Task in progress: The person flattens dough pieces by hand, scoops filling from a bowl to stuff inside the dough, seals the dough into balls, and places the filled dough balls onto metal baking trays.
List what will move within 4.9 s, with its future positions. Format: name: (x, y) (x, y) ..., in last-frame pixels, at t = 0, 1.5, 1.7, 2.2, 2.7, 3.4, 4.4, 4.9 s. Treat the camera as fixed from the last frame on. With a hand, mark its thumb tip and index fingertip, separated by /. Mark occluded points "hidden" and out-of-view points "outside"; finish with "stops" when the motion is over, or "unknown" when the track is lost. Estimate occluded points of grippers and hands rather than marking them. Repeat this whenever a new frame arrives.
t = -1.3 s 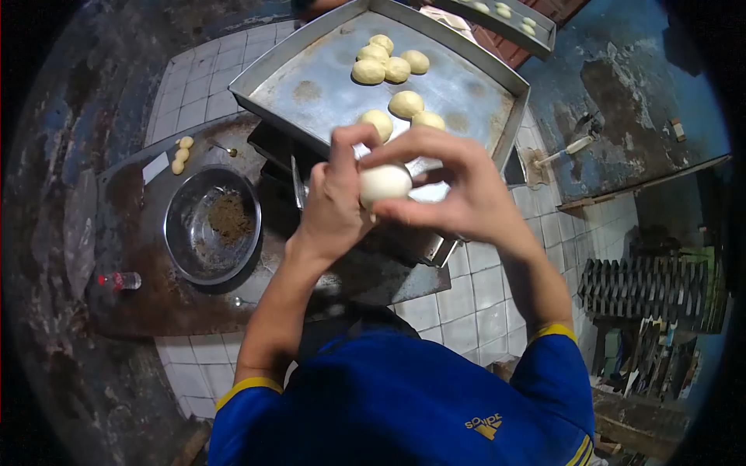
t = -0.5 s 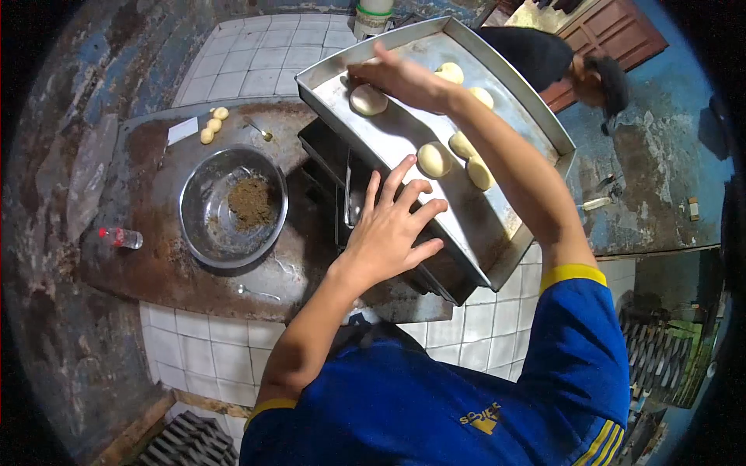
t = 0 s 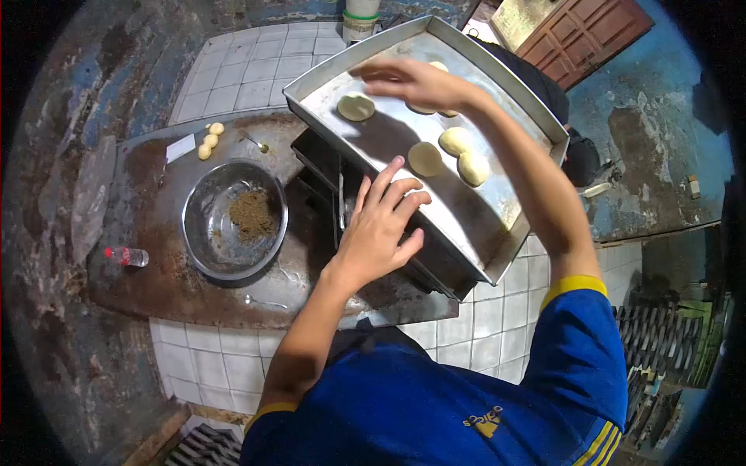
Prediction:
pale dough ball: (425, 158) (192, 247) (170, 253) (152, 289) (156, 282) (157, 285) (179, 249) (185, 245)
left hand: (416, 231)/(424, 202) (186, 253)/(173, 227) (165, 255)/(151, 243) (156, 280)/(151, 273) (160, 274)/(155, 270) (161, 277)/(154, 274) (178, 252)/(172, 237) (179, 250)/(175, 236)
right hand: (368, 91)/(354, 73) (143, 206)/(160, 200) (229, 233)/(236, 226) (239, 242)/(240, 235) (258, 252)/(258, 243) (243, 248)/(239, 240) (172, 259)/(156, 247) (173, 269)/(164, 258)

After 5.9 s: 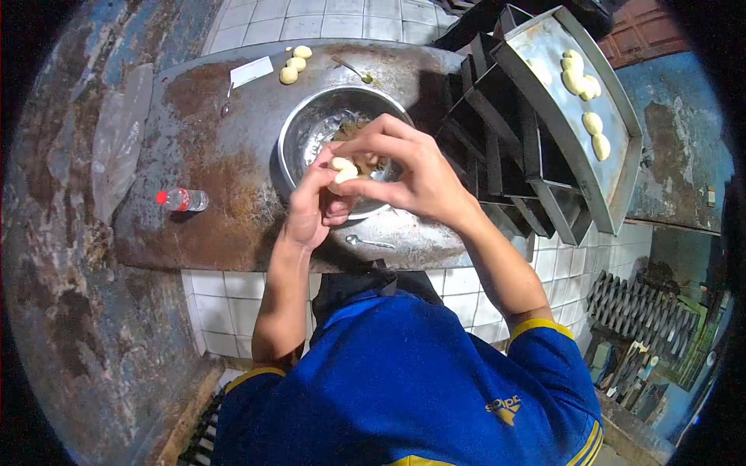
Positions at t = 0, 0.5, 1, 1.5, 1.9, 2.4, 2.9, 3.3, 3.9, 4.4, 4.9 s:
pale dough ball: (343, 172) (363, 186) (465, 161) (610, 232) (627, 179) (580, 133) stops
pale dough ball: (600, 147) (600, 147) (600, 147) (600, 147) (600, 147) (600, 147) (600, 147) (602, 146) (611, 170) (514, 143) (414, 203)
left hand: (334, 169)/(352, 158) (356, 163)/(361, 158) (510, 157)/(494, 131) (645, 260)/(651, 204) (634, 187)/(642, 153) (599, 166)/(609, 108) (603, 170)/(606, 109) (610, 168)/(620, 122) (641, 151)/(636, 165) (557, 114)/(549, 127) (429, 199)/(421, 179)
right hand: (351, 194)/(340, 157) (361, 208)/(352, 152) (481, 199)/(469, 154) (625, 236)/(613, 193) (641, 212)/(648, 170) (580, 147)/(583, 111) (570, 142)/(566, 114) (617, 160)/(615, 139) (633, 189)/(631, 169) (556, 109)/(541, 118) (394, 167)/(391, 167)

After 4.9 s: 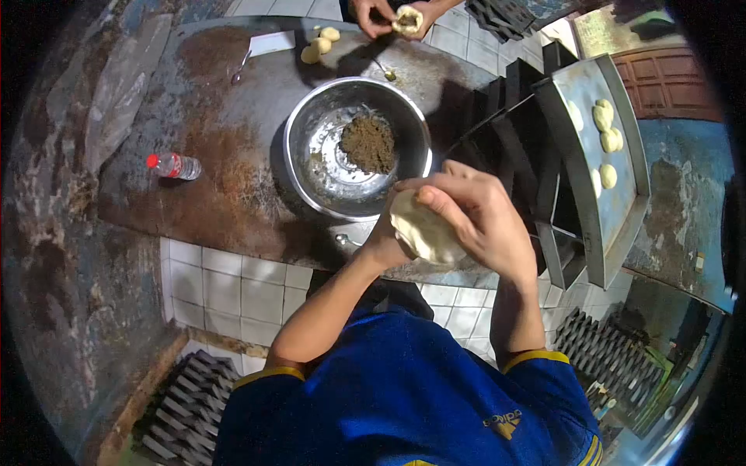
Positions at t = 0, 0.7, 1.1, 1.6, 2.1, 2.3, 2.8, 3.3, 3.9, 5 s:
pale dough ball: (424, 227) (305, 236) (279, 232) (284, 228) (306, 211) (309, 202) (332, 181) (392, 196) (513, 246) (620, 292)
left hand: (443, 228)/(439, 205) (309, 233)/(302, 215) (280, 226)/(282, 217) (291, 224)/(289, 214) (324, 216)/(320, 201) (328, 211)/(319, 192) (350, 196)/(343, 165) (411, 244)/(416, 182) (520, 242)/(535, 240) (643, 319)/(662, 290)
right hand: (424, 197)/(418, 192) (347, 148)/(338, 141) (346, 144)/(348, 144) (353, 132)/(349, 125) (376, 140)/(373, 134) (363, 150)/(357, 139) (367, 221)/(339, 186) (420, 225)/(423, 202) (548, 278)/(557, 247) (633, 314)/(636, 288)

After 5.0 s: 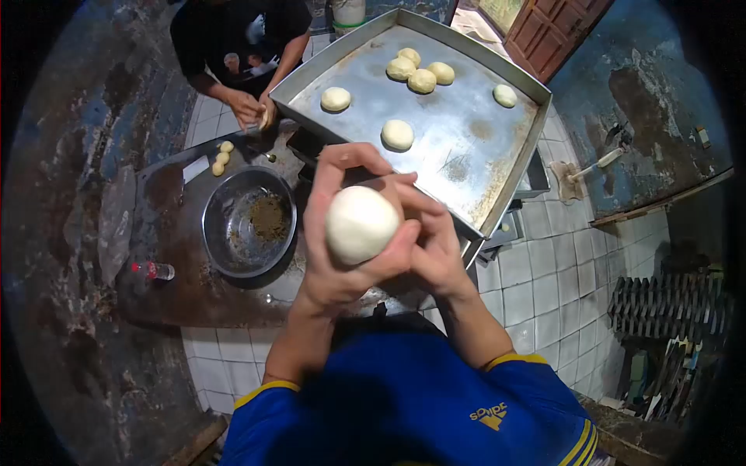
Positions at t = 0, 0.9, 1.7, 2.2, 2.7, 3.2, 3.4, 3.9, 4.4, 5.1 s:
pale dough ball: (362, 224) (461, 167) (452, 170) stops
pale dough ball: (441, 73) (441, 73) (441, 73) (444, 72) (434, 118) (216, 185) (189, 244) (177, 271) (174, 292) (167, 238)
left hand: (419, 236)/(387, 162) (437, 172)/(419, 98) (420, 174)/(407, 127) (435, 104)/(434, 89) (400, 76)/(431, 111) (195, 164)/(219, 166) (222, 240)/(235, 212) (189, 265)/(179, 258) (183, 290)/(175, 282) (191, 243)/(184, 227)
right hand: (387, 241)/(368, 200) (462, 175)/(450, 148) (440, 138)/(433, 124) (451, 82)/(443, 71) (427, 137)/(433, 115) (230, 137)/(236, 147) (159, 232)/(171, 221) (232, 210)/(245, 195) (256, 190)/(258, 185) (177, 250)/(168, 234)

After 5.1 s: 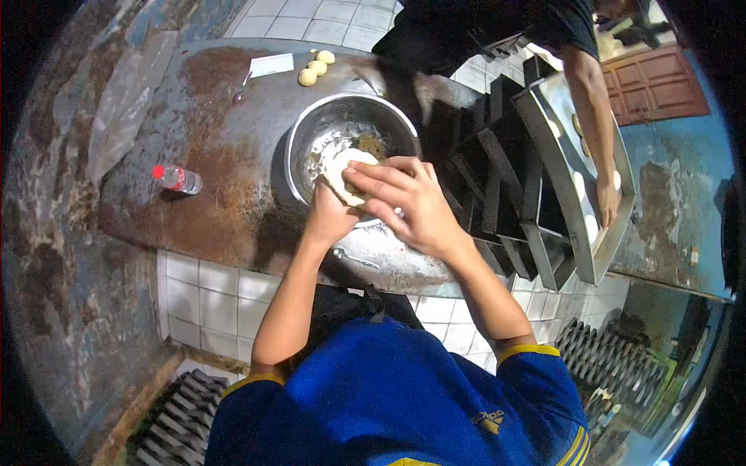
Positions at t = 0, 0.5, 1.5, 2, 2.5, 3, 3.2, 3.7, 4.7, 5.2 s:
pale dough ball: (350, 176) (388, 202) (415, 180) (586, 253) (608, 230) (591, 165) stops
pale dough ball: (584, 115) (584, 115) (584, 115) (584, 115) (584, 115) (584, 115) (584, 115) (580, 112) (602, 186) (398, 160)
left hand: (380, 196)/(370, 167) (406, 246)/(402, 197) (461, 186)/(447, 158) (622, 285)/(634, 231) (623, 244)/(639, 217) (606, 189)/(625, 147) (608, 182)/(623, 149) (602, 162)/(608, 143) (615, 150)/(610, 179) (424, 140)/(411, 109)
right hand: (370, 205)/(360, 173) (408, 215)/(405, 186) (439, 204)/(429, 178) (603, 267)/(603, 231) (634, 282)/(647, 250) (599, 180)/(598, 160) (588, 180)/(600, 151) (589, 131)/(582, 116) (622, 184)/(615, 180) (418, 123)/(397, 128)

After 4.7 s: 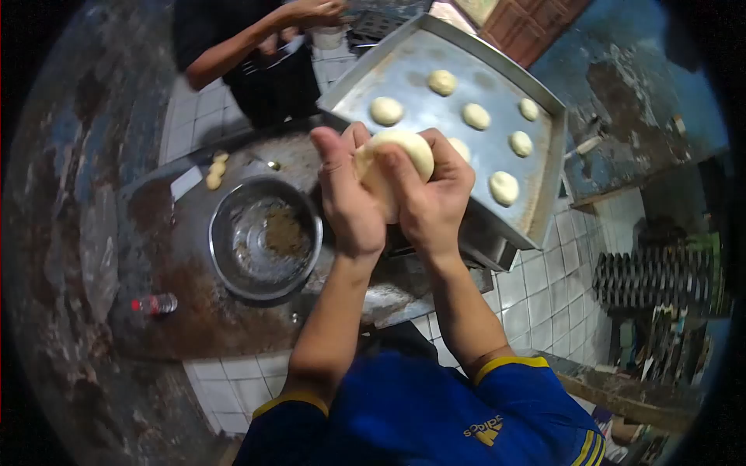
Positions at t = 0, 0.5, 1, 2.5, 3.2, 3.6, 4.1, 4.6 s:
pale dough ball: (394, 161) (192, 268) (187, 298) (236, 269) (358, 317) (478, 352) (540, 325) (599, 331)
left hand: (316, 133)/(379, 152) (195, 248)/(187, 228) (193, 298)/(182, 288) (252, 283)/(241, 255) (374, 326)/(369, 303) (472, 331)/(477, 319) (561, 329)/(556, 315) (616, 347)/(630, 326)
right hand: (379, 150)/(386, 147) (153, 261)/(165, 259) (262, 215)/(264, 202) (223, 283)/(201, 226) (386, 335)/(371, 315) (488, 388)/(495, 359) (564, 337)/(547, 325) (609, 342)/(603, 322)

